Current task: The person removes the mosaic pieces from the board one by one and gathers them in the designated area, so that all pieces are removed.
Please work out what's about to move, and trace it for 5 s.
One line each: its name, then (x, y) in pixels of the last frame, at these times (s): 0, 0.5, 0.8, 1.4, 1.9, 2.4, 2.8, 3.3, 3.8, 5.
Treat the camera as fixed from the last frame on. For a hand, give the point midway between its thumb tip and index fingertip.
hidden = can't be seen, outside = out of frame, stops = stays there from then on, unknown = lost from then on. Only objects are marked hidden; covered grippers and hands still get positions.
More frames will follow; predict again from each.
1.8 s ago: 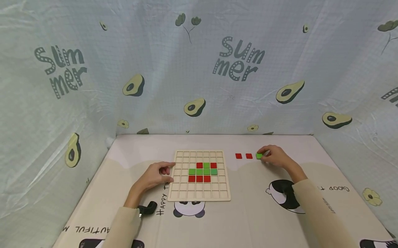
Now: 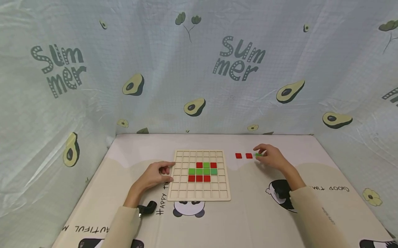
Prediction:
right hand: (252, 154) (230, 158) (218, 161) (198, 164) (189, 168) (189, 170) (189, 171) (189, 171) (189, 172) (195, 168)

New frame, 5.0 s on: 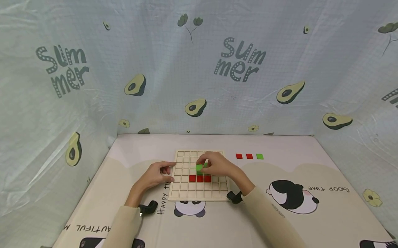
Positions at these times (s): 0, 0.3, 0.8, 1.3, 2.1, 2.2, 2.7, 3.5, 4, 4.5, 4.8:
green square mosaic tile: (199, 167) (208, 166) (225, 165) (242, 163) (265, 156) (266, 156) (270, 155) stops
right hand: (196, 168) (206, 167) (223, 166) (240, 164) (263, 156) (264, 156) stops

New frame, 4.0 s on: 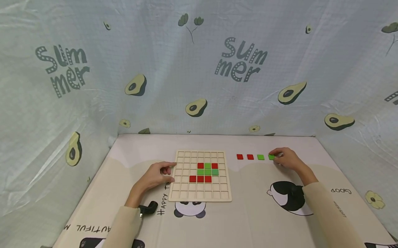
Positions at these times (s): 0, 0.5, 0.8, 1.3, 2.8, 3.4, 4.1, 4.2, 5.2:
right hand: (269, 157) (269, 157) (268, 156) (258, 156) (200, 171) (189, 176) stops

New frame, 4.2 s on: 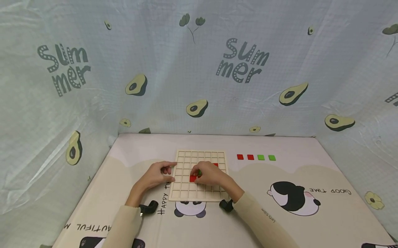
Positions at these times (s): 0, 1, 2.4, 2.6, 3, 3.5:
red square mosaic tile: (193, 178) (194, 178) (212, 171) (217, 169) (229, 166) (240, 166)
right hand: (190, 179) (190, 179) (209, 171) (214, 170) (226, 167) (238, 166)

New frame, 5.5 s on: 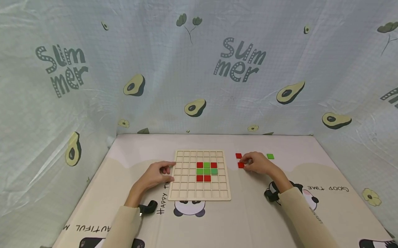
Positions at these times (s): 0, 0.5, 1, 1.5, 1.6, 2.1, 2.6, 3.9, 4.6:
right hand: (240, 165) (240, 165) (239, 165) (240, 165) (240, 165) (227, 162) (209, 160) (196, 165) (196, 165)

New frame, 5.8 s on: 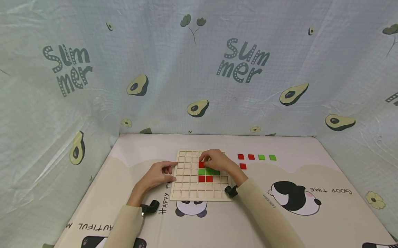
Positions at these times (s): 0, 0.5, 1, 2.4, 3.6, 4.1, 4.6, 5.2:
red square mosaic tile: (201, 165) (205, 162) (216, 161) (253, 164) stops
right hand: (198, 163) (203, 160) (214, 159) (251, 162) (252, 166) stops

